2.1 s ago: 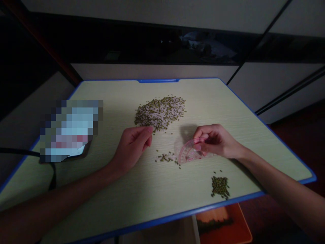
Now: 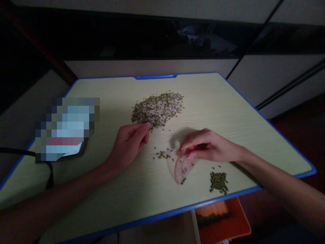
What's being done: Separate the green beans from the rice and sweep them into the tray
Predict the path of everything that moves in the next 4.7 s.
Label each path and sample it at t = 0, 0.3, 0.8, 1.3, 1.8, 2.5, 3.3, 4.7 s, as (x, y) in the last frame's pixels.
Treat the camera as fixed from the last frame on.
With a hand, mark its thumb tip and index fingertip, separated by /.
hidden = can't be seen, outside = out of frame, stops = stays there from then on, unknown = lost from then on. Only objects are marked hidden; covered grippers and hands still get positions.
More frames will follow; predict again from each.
clear pink plastic protractor: (184, 166) (189, 172) (189, 166) (188, 150) (186, 154) (189, 143) (190, 141) (187, 139)
right hand: (186, 161)/(180, 158) (189, 166)/(182, 164) (190, 161)/(191, 160) (189, 148)/(195, 146) (189, 151)/(194, 150) (189, 144)/(195, 140) (191, 141)/(196, 138) (186, 140)/(192, 136)

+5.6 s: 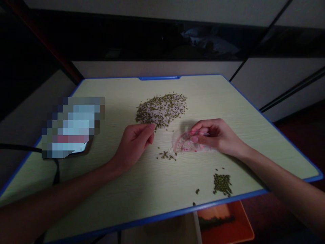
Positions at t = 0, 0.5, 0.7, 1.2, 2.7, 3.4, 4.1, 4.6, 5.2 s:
clear pink plastic protractor: (189, 143) (191, 146) (192, 147) (190, 151) (190, 149) (189, 147) (184, 147) (186, 150) (186, 149)
right hand: (188, 142)/(192, 139) (193, 144)/(193, 142) (193, 143)/(193, 142) (193, 148)/(192, 147) (190, 148)/(193, 145) (189, 147)/(194, 144) (186, 147)/(190, 144) (189, 148)/(191, 146) (190, 147)/(192, 146)

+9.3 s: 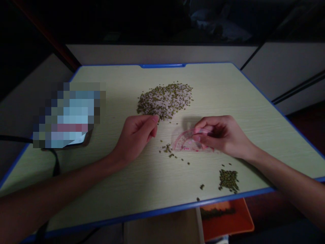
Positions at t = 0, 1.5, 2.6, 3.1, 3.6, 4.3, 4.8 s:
clear pink plastic protractor: (188, 142) (187, 142) (187, 146) (185, 145) (184, 148) (181, 145) (174, 153)
right hand: (192, 140)/(195, 139) (189, 141)/(194, 139) (190, 145)/(194, 144) (188, 143)/(190, 142) (187, 146)/(187, 144) (185, 144)/(187, 143) (181, 151)/(179, 148)

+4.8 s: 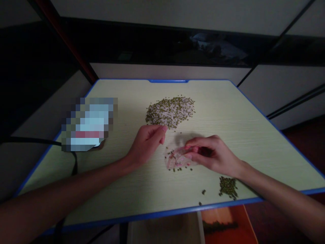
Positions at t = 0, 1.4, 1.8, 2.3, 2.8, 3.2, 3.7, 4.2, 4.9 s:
clear pink plastic protractor: (179, 159) (165, 215) (165, 201) (183, 187) (198, 179) (209, 177) (212, 177) (196, 182) (197, 128)
right hand: (185, 157)/(183, 155) outside (169, 233)/(155, 215) (193, 219)/(177, 198) (211, 209)/(198, 188) (219, 204)/(208, 184) (224, 204)/(212, 183) (210, 212)/(195, 192) (204, 125)/(202, 123)

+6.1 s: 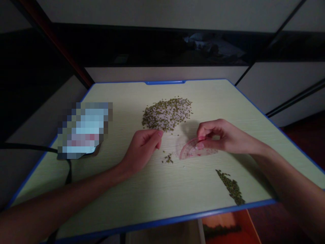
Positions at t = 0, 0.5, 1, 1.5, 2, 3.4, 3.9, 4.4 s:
clear pink plastic protractor: (194, 148) (194, 154) (193, 151) (194, 148) (186, 154) (194, 148) (186, 156) (199, 130)
left hand: (162, 133)/(158, 150) (162, 132)/(158, 148) (162, 133)/(158, 149) (162, 133)/(158, 149) (162, 132)/(159, 149) (162, 132)/(158, 149) (161, 132)/(158, 149) (146, 119)/(145, 136)
right hand: (197, 146)/(202, 145) (194, 152)/(202, 150) (192, 151)/(199, 147) (193, 146)/(196, 143) (186, 155)/(190, 145) (195, 146)/(203, 152) (188, 154)/(196, 159) (203, 132)/(208, 131)

